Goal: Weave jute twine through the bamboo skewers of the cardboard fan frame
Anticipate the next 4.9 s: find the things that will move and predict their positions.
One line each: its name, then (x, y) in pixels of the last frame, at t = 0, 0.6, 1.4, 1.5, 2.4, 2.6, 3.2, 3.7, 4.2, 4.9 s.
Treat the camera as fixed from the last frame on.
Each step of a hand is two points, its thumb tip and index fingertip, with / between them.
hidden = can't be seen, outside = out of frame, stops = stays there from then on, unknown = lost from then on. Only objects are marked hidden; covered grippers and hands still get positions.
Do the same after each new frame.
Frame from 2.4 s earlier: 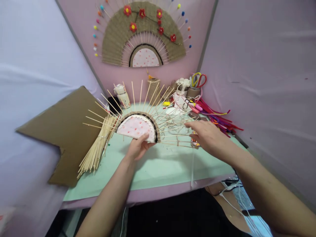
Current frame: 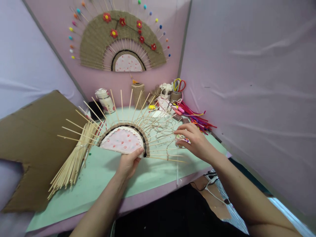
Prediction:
cardboard fan frame with bamboo skewers: (124, 135) (117, 126) (117, 128) (117, 129) stops
left hand: (143, 147)/(136, 136) (138, 139)/(130, 128) (137, 141)/(130, 130) (137, 141)/(130, 130) (136, 142)/(129, 130) stops
right hand: (177, 140)/(173, 134) (172, 134)/(171, 127) (171, 135)/(169, 128) (171, 134)/(170, 128) (170, 135)/(169, 129) (170, 135)/(170, 128) (170, 128)/(169, 121) (168, 125)/(166, 119) stops

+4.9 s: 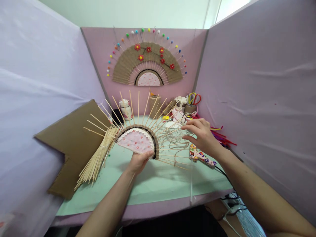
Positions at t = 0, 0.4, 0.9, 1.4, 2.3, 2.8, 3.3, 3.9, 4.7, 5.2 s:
cardboard fan frame with bamboo skewers: (137, 136) (137, 137) (137, 137) (137, 137) (138, 137) (137, 137) (137, 137) (138, 137) (138, 137) (128, 133)
loose jute twine: (173, 138) (173, 138) (173, 138) (173, 138) (173, 139) (173, 139) (173, 138) (174, 138) (174, 138) (165, 136)
left hand: (153, 151)/(146, 137) (153, 152)/(147, 139) (153, 152)/(147, 139) (153, 153)/(147, 137) (152, 152)/(146, 137) (152, 152)/(147, 138) (152, 152)/(146, 138) (153, 152)/(147, 139) (153, 153)/(147, 138) (142, 144)/(137, 133)
right hand: (183, 135)/(181, 129) (184, 136)/(181, 129) (185, 136)/(183, 131) (185, 137)/(183, 131) (185, 137)/(184, 131) (185, 138)/(183, 132) (186, 138)/(184, 132) (187, 134)/(184, 129) (184, 132)/(181, 128) (189, 115)/(191, 112)

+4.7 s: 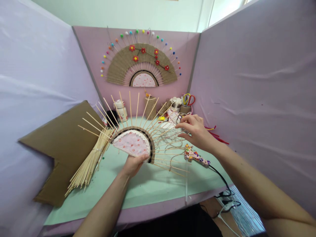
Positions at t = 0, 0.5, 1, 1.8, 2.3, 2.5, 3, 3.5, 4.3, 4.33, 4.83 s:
cardboard fan frame with bamboo skewers: (133, 139) (123, 135) (121, 137) (134, 136) (129, 138) (130, 138) (126, 138) (125, 137) (130, 139) (129, 138) (122, 136)
loose jute twine: (168, 139) (160, 137) (160, 137) (166, 143) (159, 144) (159, 144) (159, 143) (160, 143) (162, 141) stops
left hand: (148, 154)/(143, 140) (137, 146)/(132, 135) (134, 148)/(130, 137) (143, 146)/(141, 137) (138, 148)/(137, 137) (139, 149)/(138, 139) (138, 147)/(134, 136) (137, 146)/(135, 138) (139, 149)/(139, 140) (139, 148)/(138, 139) (139, 146)/(135, 138)
right hand: (179, 133)/(176, 128) (184, 116)/(186, 112) unknown

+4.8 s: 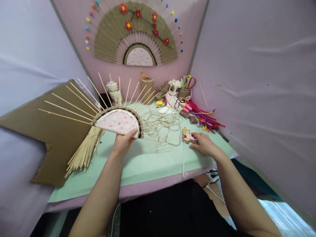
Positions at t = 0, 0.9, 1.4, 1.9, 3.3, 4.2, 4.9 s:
cardboard fan frame with bamboo skewers: (118, 118) (115, 120) (116, 122) (116, 122) (116, 121) (121, 121) (129, 123)
floral hot glue gun: (189, 137) (177, 135) (174, 135) (174, 135) (174, 135) (193, 138) (192, 142)
right hand: (191, 145)/(191, 134) (176, 141)/(174, 148) (174, 141)/(169, 144) (174, 140)/(168, 144) (174, 140)/(168, 144) (196, 141)/(195, 134) (171, 129)/(170, 135)

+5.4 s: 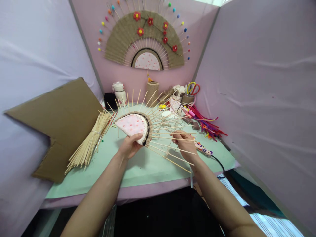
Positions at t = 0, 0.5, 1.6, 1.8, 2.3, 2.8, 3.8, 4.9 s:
cardboard fan frame with bamboo skewers: (134, 124) (134, 123) (132, 122) (132, 122) (138, 119) (137, 114) (137, 119) (142, 118)
floral hot glue gun: (200, 147) (200, 147) (200, 147) (200, 147) (198, 144) (205, 132) (164, 159) (125, 173)
left hand: (143, 134)/(142, 123) (142, 135)/(142, 125) (140, 133)/(139, 122) (141, 134)/(139, 122) (138, 128)/(139, 121) (138, 119)/(139, 117) (140, 126)/(141, 117) (140, 124)/(141, 121)
right hand: (173, 132)/(171, 136) (175, 132)/(174, 134) (179, 139)/(177, 141) (181, 143)/(177, 142) (197, 153)/(198, 143) (200, 136)/(199, 138) (157, 161)/(156, 166) (166, 150)/(160, 158)

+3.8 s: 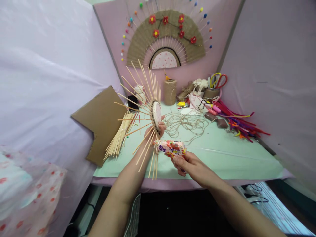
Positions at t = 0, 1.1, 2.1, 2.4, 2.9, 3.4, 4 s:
floral hot glue gun: (172, 149) (163, 151) (175, 149) (176, 148) (178, 148) (179, 149) (200, 141)
right hand: (173, 156)/(174, 161) (183, 146)/(178, 154) (191, 145)/(186, 154) (191, 145)/(187, 155) (191, 147)/(187, 156) (191, 148)/(188, 158) (204, 141)/(200, 147)

